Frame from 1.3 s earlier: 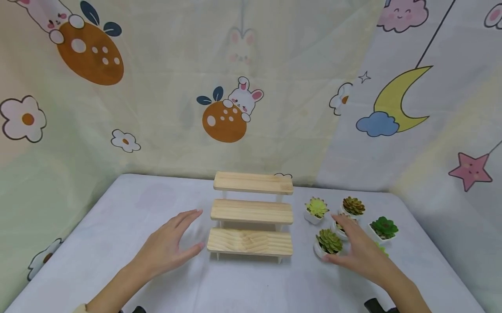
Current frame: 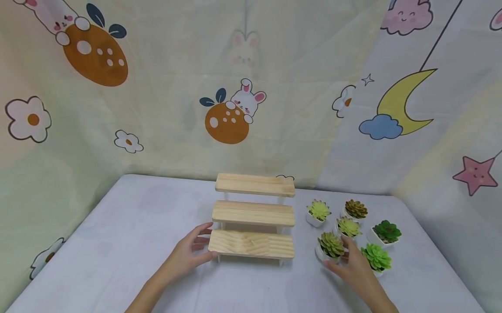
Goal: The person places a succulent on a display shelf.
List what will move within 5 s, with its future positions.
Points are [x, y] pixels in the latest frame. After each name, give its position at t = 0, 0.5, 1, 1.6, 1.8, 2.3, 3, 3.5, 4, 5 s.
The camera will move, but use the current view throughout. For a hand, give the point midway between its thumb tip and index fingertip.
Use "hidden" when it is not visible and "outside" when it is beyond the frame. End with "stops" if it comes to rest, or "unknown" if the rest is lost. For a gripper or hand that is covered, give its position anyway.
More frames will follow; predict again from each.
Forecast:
olive-green succulent in round white pot: [329, 248] [330, 248] [330, 248] [330, 247] [329, 243] [319, 238] [280, 239] [258, 239] [247, 238] [241, 237]
right hand: [334, 249] [335, 251] [334, 252] [334, 251] [334, 249] [323, 242] [283, 243] [261, 245] [250, 245] [247, 242]

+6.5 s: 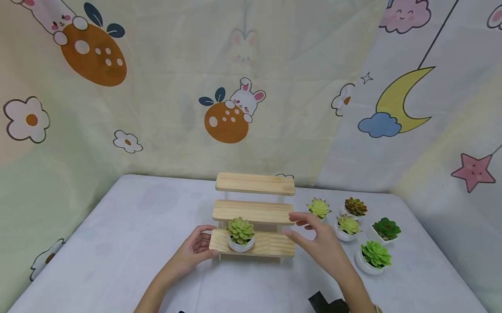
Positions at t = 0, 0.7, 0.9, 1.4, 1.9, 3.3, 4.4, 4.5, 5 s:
bright green succulent in round white pot: [373, 257] [373, 257] [373, 257] [373, 257] [373, 257] [374, 258] [370, 251] [367, 250] [333, 241]
right hand: [290, 226] [362, 233] [376, 236] [388, 246] [386, 256] [380, 263] [377, 255] [374, 253] [338, 246]

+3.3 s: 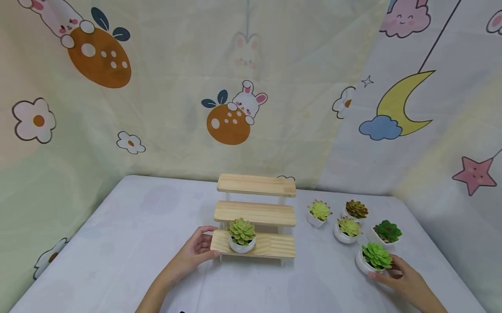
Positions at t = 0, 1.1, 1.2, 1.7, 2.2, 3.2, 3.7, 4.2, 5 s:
bright green succulent in round white pot: [374, 259] [370, 253] [367, 252] [334, 243] [292, 240] [267, 237] [270, 237] stops
right hand: [381, 265] [377, 257] [374, 255] [339, 247] [295, 244] [268, 240] [272, 240] [274, 242] [276, 243]

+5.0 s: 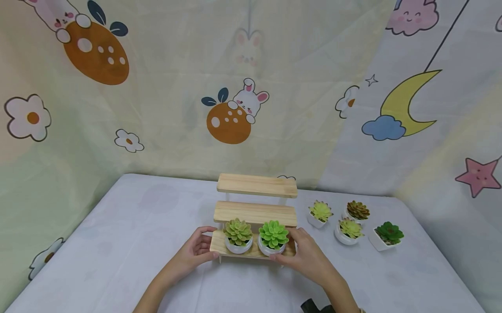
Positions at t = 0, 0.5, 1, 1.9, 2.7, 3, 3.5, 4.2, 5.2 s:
pale red-tipped succulent in round white pot: [349, 230] [349, 230] [349, 230] [349, 230] [349, 230] [349, 231] [349, 231] [350, 231] [346, 221]
right hand: [276, 245] [277, 244] [296, 236] [348, 225] [359, 229] [357, 230] [354, 233] [355, 236] [348, 225]

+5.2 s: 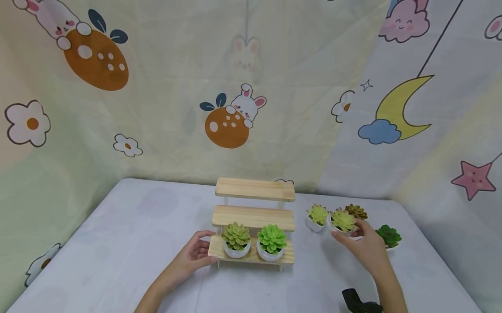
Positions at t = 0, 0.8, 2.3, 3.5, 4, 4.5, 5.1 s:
pale red-tipped succulent in round white pot: [343, 223] [309, 216] [246, 208] [241, 209] stops
right hand: [346, 228] [309, 219] [247, 212] [243, 214] [247, 209] [269, 208] [315, 212]

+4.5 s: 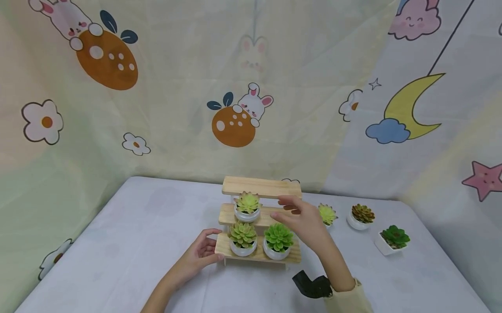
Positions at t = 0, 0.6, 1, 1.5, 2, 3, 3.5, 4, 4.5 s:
dark green succulent in square white pot: [392, 240] [392, 240] [392, 240] [392, 240] [392, 240] [393, 241] [393, 241] [395, 232] [397, 220]
right hand: [276, 207] [322, 212] [358, 215] [392, 220] [415, 228] [405, 247] [404, 248] unknown

